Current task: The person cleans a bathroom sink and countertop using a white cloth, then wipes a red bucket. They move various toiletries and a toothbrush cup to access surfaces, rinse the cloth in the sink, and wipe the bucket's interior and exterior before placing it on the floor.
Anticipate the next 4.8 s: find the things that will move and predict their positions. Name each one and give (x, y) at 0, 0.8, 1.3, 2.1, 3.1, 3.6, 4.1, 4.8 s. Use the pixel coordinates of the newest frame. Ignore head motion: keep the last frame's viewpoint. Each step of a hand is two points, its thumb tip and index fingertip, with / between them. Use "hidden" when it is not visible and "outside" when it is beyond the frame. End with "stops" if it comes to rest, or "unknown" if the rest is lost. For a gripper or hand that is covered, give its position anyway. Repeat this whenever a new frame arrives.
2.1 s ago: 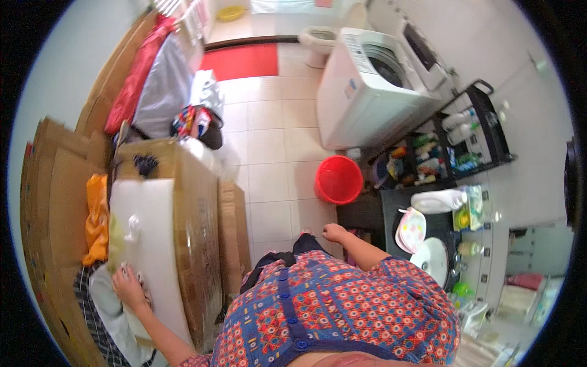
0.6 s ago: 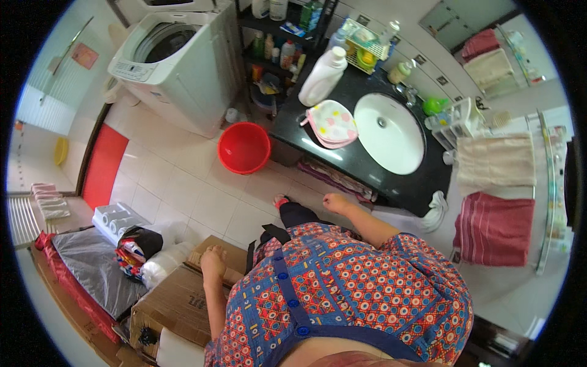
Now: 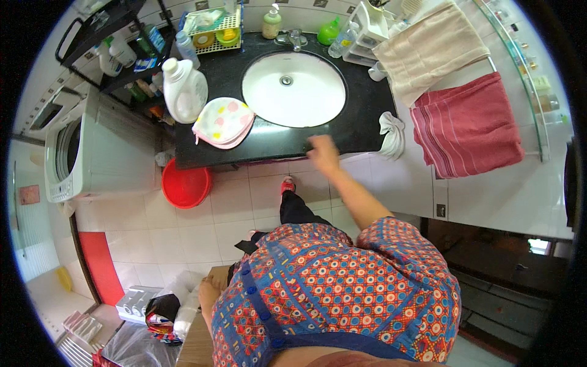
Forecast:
white cleaning cloth: (392, 135) (300, 78) (286, 75) (295, 88) (281, 74) (294, 91) (293, 79) (283, 78)
left hand: (218, 280)/(212, 276) (285, 131)/(284, 125) (278, 125)/(279, 120) (296, 60)/(300, 62) (273, 70)/(279, 74) (279, 76)/(282, 83) (284, 65)/(292, 70) (275, 69)/(280, 71)
right hand: (314, 152)/(315, 141) (309, 73)/(310, 60) (296, 40)/(302, 37) (302, 90)/(307, 77) (277, 70)/(282, 73) (300, 69)/(300, 73) (299, 73)/(297, 75) (290, 70)/(284, 72)

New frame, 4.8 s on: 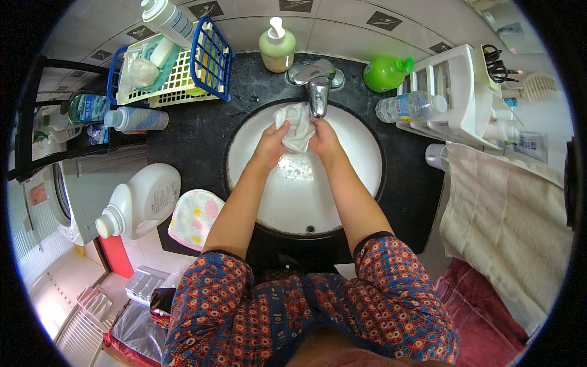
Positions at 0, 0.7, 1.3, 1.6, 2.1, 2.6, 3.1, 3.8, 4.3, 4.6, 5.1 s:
white cleaning cloth: (296, 127) (297, 131) (295, 129) (322, 121) (298, 127) (305, 183) (297, 192) (308, 176) (304, 199) (332, 208) (319, 245)
left hand: (283, 120)/(292, 118) (297, 112)/(309, 120) (278, 138)/(267, 134) (313, 137)/(302, 112) (309, 136)/(304, 113) (309, 199)/(313, 177) (304, 173)/(315, 162) (308, 161)/(302, 171) (302, 172)/(304, 169) (307, 184)/(308, 174) (363, 277)/(367, 254)
right hand: (309, 113)/(301, 111) (295, 134)/(302, 128) (330, 113)/(325, 108) (341, 115)/(334, 109) (308, 103)/(310, 73) (334, 160)/(298, 166) (297, 189)/(289, 184) (288, 198)/(303, 187) (314, 201)/(308, 193) (337, 219)/(341, 201) (267, 254)/(279, 219)

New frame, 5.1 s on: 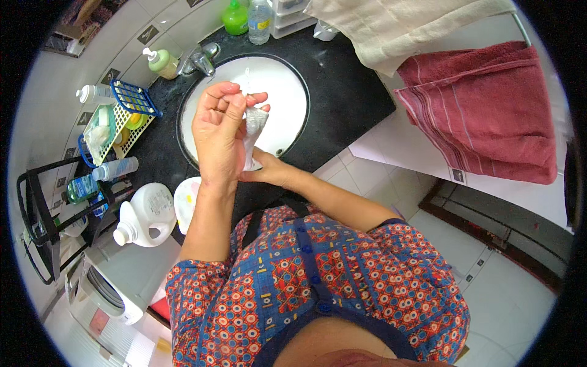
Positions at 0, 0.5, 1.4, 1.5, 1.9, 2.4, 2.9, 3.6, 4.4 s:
white cleaning cloth: (252, 133) (333, 117) (357, 85) (355, 83) (350, 82) (302, 59) (347, 75) (340, 63) (312, 58)
white cup with toothbrush: (326, 30) (326, 30) (327, 31) (325, 32) (318, 49) (282, 93) (273, 101) (278, 103) (271, 108)
left hand: (242, 97)/(238, 87) (301, 99)/(292, 85) (324, 36)/(314, 36) (324, 36)/(317, 39) (308, 64)/(309, 74) (275, 117)/(278, 126) (267, 126)/(270, 135) (272, 130)/(275, 140) (265, 137)/(270, 148)
right hand: (239, 178)/(235, 152) (341, 116)/(354, 96) (355, 95)/(361, 80) (357, 97)/(364, 82) (336, 54)/(343, 41) (297, 56)/(301, 46) (339, 61)/(342, 48) (331, 42)/(337, 38) (308, 47)/(306, 41)

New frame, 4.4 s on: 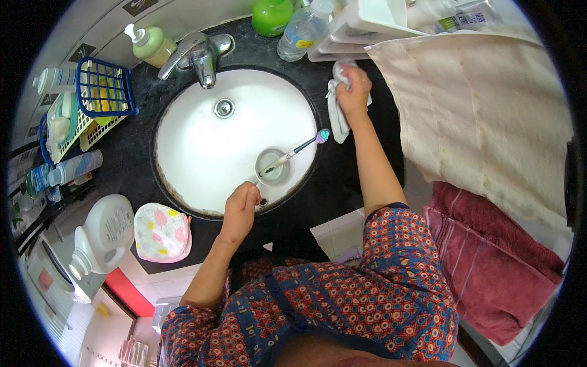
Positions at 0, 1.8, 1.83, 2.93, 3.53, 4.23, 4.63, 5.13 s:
white cleaning cloth: (341, 99) (335, 173) (311, 181) (211, 233) (157, 191) (112, 187) (158, 261) (154, 212)
white cup with toothbrush: (272, 167) (379, 113) (378, 112) (373, 115) stops
polka-dot mesh pouch: (162, 232) (162, 232) (162, 232) (160, 258) (129, 249) (129, 286) (122, 287) (138, 267)
white detergent jug: (103, 236) (103, 236) (103, 236) (103, 236) (100, 231) (105, 285) (97, 286) (105, 263)
left hand: (253, 187)/(255, 200) (353, 113)/(348, 123) (354, 114)/(349, 122) (178, 268)/(166, 258) (126, 253)/(113, 243) (132, 300)/(120, 290) (123, 298)/(112, 288) (136, 277)/(126, 267)
right hand: (342, 83)/(343, 76) (338, 187)/(335, 178) (314, 194)/(312, 187) (232, 241)/(215, 239) (170, 198)/(155, 189) (119, 191)/(109, 184) (168, 261)/(158, 263) (167, 214)/(151, 211)

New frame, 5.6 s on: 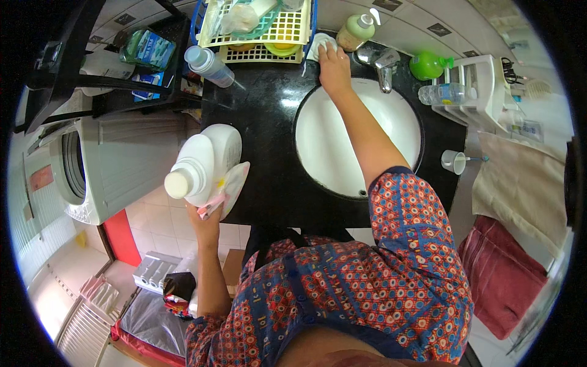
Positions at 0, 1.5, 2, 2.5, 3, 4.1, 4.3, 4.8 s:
white cleaning cloth: (322, 47) (271, 79) (251, 72) (230, 80) (230, 94) (312, 58) (318, 40) (317, 48)
polka-dot mesh pouch: (230, 189) (270, 183) stops
pale blue bottle: (209, 67) (205, 70) (213, 71) (195, 96) (188, 101) (226, 65) (232, 62) (232, 61)
left hand: (222, 199)/(205, 186) (190, 70)/(181, 47) (204, 70)/(203, 52) (181, 105)/(180, 86) (176, 116)/(172, 93) (218, 65)/(221, 41) (220, 64)/(228, 36) (199, 118)/(199, 74)
right hand: (326, 61)/(321, 46) (272, 105)/(271, 84) (265, 87)/(255, 71) (245, 102)/(230, 92) (246, 110)/(233, 103) (314, 79)/(302, 66) (316, 54)/(308, 42) (312, 64)/(311, 50)

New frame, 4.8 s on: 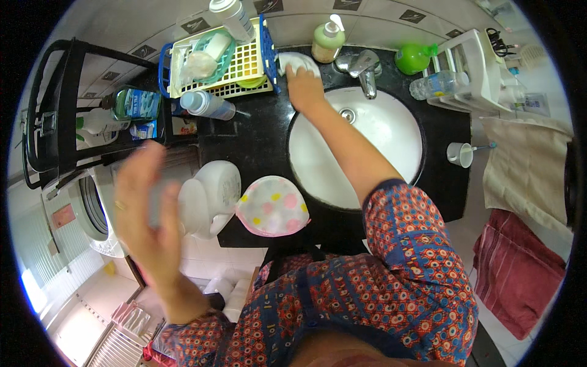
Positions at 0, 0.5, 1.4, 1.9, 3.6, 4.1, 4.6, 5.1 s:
white cleaning cloth: (297, 65) (327, 72) (302, 55) (303, 60) (342, 104) (376, 68) (369, 62) (372, 83)
pale green pump soap bottle: (328, 41) (326, 39) (289, 177) (294, 166) (310, 79) (305, 58) stops
left hand: (171, 183)/(159, 150) (338, 32)/(323, 21) (296, 189)/(294, 182) (300, 183)/(299, 176) (312, 68)/(310, 67) (305, 37)/(304, 39) (307, 40)/(295, 34) (328, 124)/(318, 106)
right hand: (295, 83)/(292, 69) (312, 91)/(310, 74) (302, 68)/(291, 54) (300, 75)/(289, 63) (349, 95)/(346, 83) (378, 78)/(380, 61) (375, 69)/(368, 56) (376, 97)/(369, 78)

